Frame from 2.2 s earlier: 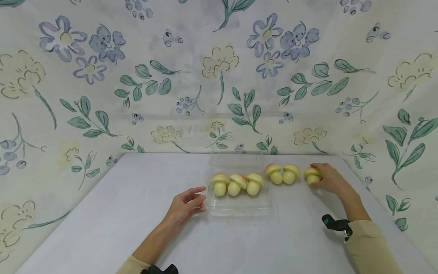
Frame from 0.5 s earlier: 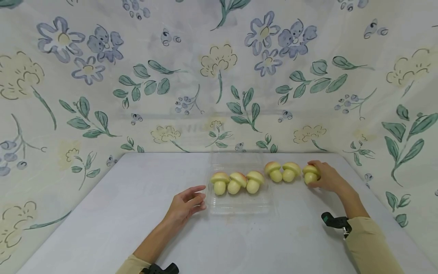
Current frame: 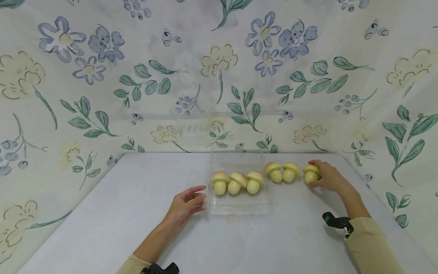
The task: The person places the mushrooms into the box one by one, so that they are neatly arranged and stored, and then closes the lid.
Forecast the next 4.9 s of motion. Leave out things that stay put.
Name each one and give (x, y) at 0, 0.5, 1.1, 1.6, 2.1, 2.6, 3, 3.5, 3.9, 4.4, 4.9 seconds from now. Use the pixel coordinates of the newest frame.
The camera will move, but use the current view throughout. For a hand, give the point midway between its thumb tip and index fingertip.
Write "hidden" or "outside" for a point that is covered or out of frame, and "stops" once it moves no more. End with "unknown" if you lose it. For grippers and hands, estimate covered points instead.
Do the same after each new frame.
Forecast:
yellow toy mushroom with pink cap: (312, 174) (311, 170) (304, 165) (289, 166) (275, 172) (265, 178) (251, 180) (231, 187) (224, 189) (217, 193) (217, 196)
right hand: (296, 173) (295, 168) (289, 163) (275, 165) (261, 172) (252, 178) (237, 179) (217, 186) (211, 189) (207, 190) (208, 192)

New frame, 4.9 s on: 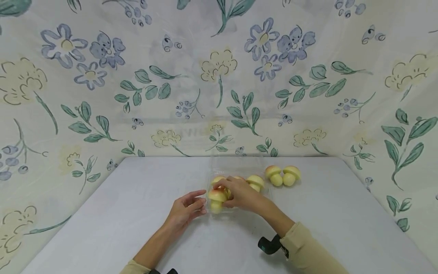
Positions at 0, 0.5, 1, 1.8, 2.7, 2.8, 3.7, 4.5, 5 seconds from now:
yellow toy mushroom with pink cap: (217, 200) (217, 202) (223, 202) (226, 202) stops
right hand: (208, 196) (212, 197) (218, 194) (254, 171) (274, 167) (275, 167) (274, 173) (276, 176) (275, 177)

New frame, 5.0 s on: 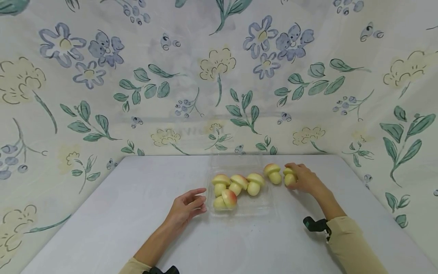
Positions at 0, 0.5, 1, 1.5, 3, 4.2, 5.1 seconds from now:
yellow toy mushroom with pink cap: (290, 177) (290, 177) (291, 171) (286, 168) (254, 186) (240, 196) (242, 199)
right hand: (274, 175) (274, 176) (275, 170) (270, 166) (239, 186) (227, 193) (235, 189)

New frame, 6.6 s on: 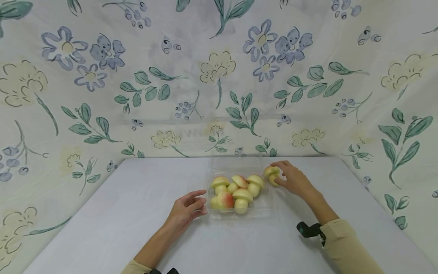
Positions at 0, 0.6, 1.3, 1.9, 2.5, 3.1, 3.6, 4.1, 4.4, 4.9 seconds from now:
right hand: (261, 172) (261, 175) (265, 175) (265, 175) (264, 174) (262, 171) (262, 168) (258, 169) (257, 173) (253, 178)

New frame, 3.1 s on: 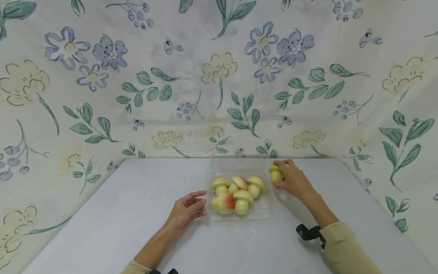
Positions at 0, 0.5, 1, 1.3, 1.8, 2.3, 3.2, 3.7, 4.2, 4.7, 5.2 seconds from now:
yellow toy mushroom with pink cap: (276, 174) (276, 171) (272, 171) (272, 174) (268, 180) (263, 187) (258, 193) (258, 196) (259, 198) (258, 203) (259, 203)
right hand: (263, 172) (263, 169) (259, 170) (258, 174) (254, 179) (249, 187) (246, 193) stops

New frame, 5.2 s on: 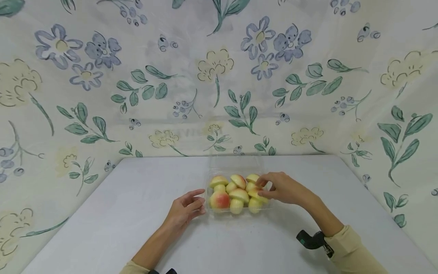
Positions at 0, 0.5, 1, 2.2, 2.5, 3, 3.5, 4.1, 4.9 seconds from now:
right hand: (246, 190) (253, 180) (256, 169) (252, 166) (251, 163) (252, 156) (255, 154) (258, 160) (260, 171)

